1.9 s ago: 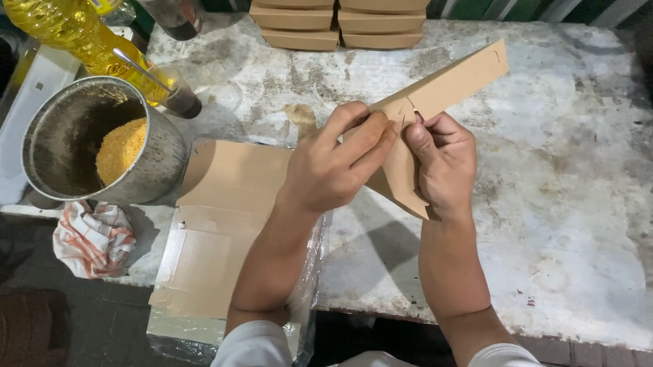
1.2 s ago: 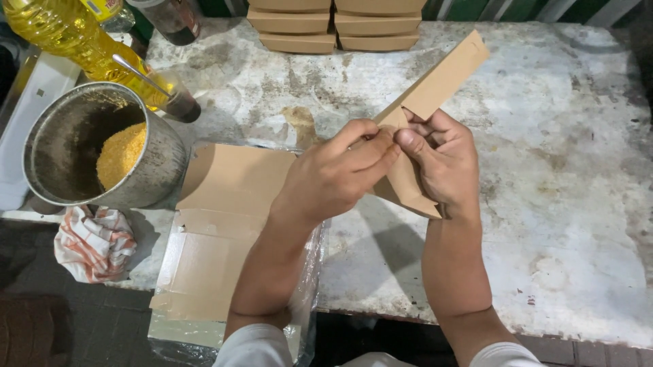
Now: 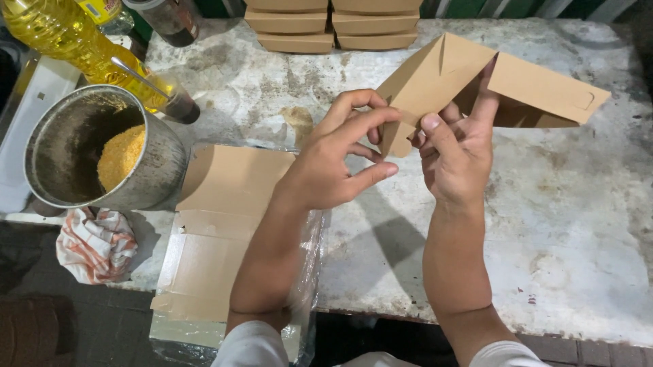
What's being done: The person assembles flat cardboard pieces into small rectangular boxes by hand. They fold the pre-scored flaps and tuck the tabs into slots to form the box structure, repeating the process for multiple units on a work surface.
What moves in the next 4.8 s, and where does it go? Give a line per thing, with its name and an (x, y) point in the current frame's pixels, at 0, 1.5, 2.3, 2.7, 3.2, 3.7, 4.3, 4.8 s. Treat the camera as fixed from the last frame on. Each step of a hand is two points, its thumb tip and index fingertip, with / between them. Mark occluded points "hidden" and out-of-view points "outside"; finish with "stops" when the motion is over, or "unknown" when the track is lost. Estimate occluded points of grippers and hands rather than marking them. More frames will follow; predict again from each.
brown cardboard box with hinged lid: (469, 87) (428, 95) (433, 108) (423, 82) (459, 115) (390, 56) (409, 83) (379, 125)
left hand: (396, 168)/(403, 122) (371, 127)/(354, 134) (370, 119)/(379, 120) (385, 122)/(393, 116) (392, 161)/(401, 111) (290, 76)/(265, 57) (323, 121)/(308, 75) (291, 118)/(267, 65)
right hand: (429, 115)/(493, 65) (407, 130)/(408, 135) (409, 126)/(414, 106) (419, 125)/(403, 102) (422, 119)/(407, 107) (425, 147)/(429, 159) (436, 149)/(516, 59) (465, 190)/(465, 82)

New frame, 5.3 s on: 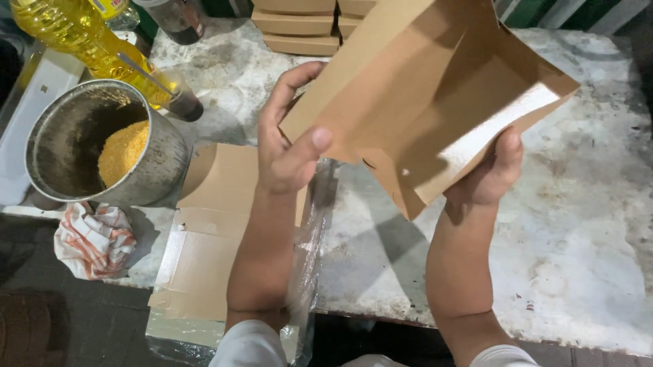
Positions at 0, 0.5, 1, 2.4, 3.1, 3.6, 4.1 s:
brown cardboard box with hinged lid: (428, 102) (423, 129) (444, 157) (458, 113) (489, 114) (491, 118) (498, 109)
left hand: (325, 132)/(321, 69) (360, 148)/(364, 117) (394, 114)/(406, 116) (349, 130)/(352, 70) (382, 168)/(416, 110) (341, 138)/(392, 96) (407, 177)/(418, 115)
right hand: (514, 133)/(496, 79) (507, 151)/(487, 89) (528, 126)/(502, 74) (506, 147)/(547, 66) (504, 137)/(563, 73) (547, 136)/(588, 69) (520, 134)/(588, 72)

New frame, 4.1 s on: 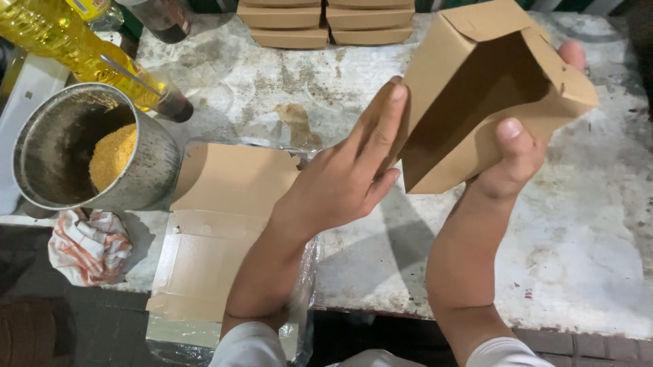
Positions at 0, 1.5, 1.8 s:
left hand: (396, 168)/(402, 104) (433, 190)/(462, 141) (421, 185)/(423, 114)
right hand: (509, 119)/(576, 51) (514, 122)/(567, 55) (495, 148)/(555, 67)

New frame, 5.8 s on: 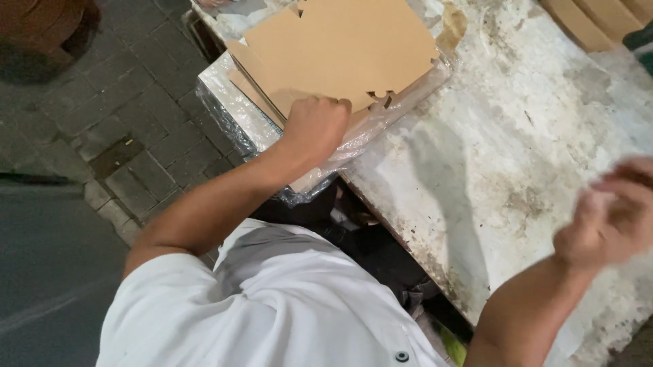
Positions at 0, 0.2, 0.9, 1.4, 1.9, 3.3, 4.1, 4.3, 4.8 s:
flat brown cardboard box blank: (335, 49) (339, 38) (601, 67) (610, 178) (612, 177) (582, 153) (582, 143) (591, 143) (598, 146)
left hand: (322, 121)/(332, 123) (320, 91)/(324, 97) (484, 35)/(477, 39) (493, 153)/(493, 146) (514, 145)/(513, 144) (539, 141)/(506, 144) (551, 111)/(518, 127) (561, 107)/(525, 125) (560, 210)/(590, 169)
right hand: (594, 186)/(597, 188) (492, 151)/(492, 155) (551, 191)/(519, 145) outside outside/(638, 179) (595, 192)/(570, 209) (552, 185)/(562, 193) (563, 187)/(558, 206) (548, 183)/(569, 176)

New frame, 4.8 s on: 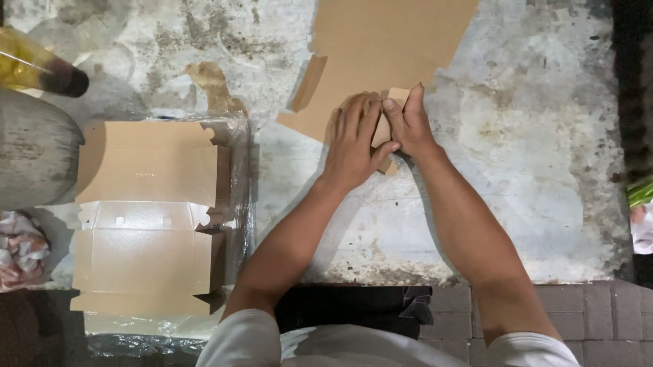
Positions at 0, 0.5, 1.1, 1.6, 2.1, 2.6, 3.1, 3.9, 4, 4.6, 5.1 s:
flat brown cardboard box blank: (380, 59) (370, 62) (395, 58) (379, 72) (375, 75) (373, 82) (370, 89) (354, 78) (352, 86) (358, 68) (334, 136)
left hand: (401, 142)/(381, 97) (387, 134)/(376, 100) (394, 142)/(393, 107) (284, 87)/(301, 82) (316, 100)/(313, 94) (327, 101)/(327, 99) (329, 106)/(326, 106) (299, 94)/(301, 104) (302, 100)/(303, 109) (282, 110)/(285, 117) (260, 150)/(272, 141)
right hand: (392, 107)/(401, 85) (428, 92)/(402, 104) (411, 79)/(412, 77) (418, 81)/(424, 91) (414, 86)/(416, 92) (411, 91)/(414, 89) (408, 91)/(411, 90) (418, 89)/(411, 86) (416, 94)/(408, 86) (431, 84)/(434, 65) (391, 104)/(376, 110)

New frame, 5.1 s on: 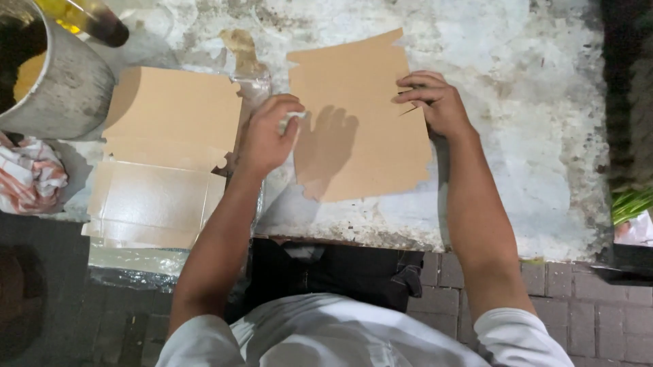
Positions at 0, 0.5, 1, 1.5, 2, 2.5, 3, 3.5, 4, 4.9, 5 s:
flat brown cardboard box blank: (357, 117) (355, 105) (384, 88) (391, 95) (391, 99) (379, 92) (375, 96) (384, 96) (382, 100) (386, 94) (385, 93)
left hand: (290, 119)/(303, 111) (381, 177)/(384, 165) (315, 144)/(326, 135) (336, 145)/(356, 126) (361, 152)/(347, 134) (365, 165)/(352, 143) (333, 108)/(307, 85) (335, 108)/(343, 90) (342, 114)/(349, 93) (340, 130)/(354, 113) (332, 133)/(339, 115)
right hand: (411, 97)/(398, 100) (396, 107)/(396, 94) (381, 138)/(380, 133) (375, 121)/(395, 122) (364, 134)/(376, 88) (416, 100)/(415, 82) (374, 133)/(385, 119) (376, 140)/(373, 119) stops

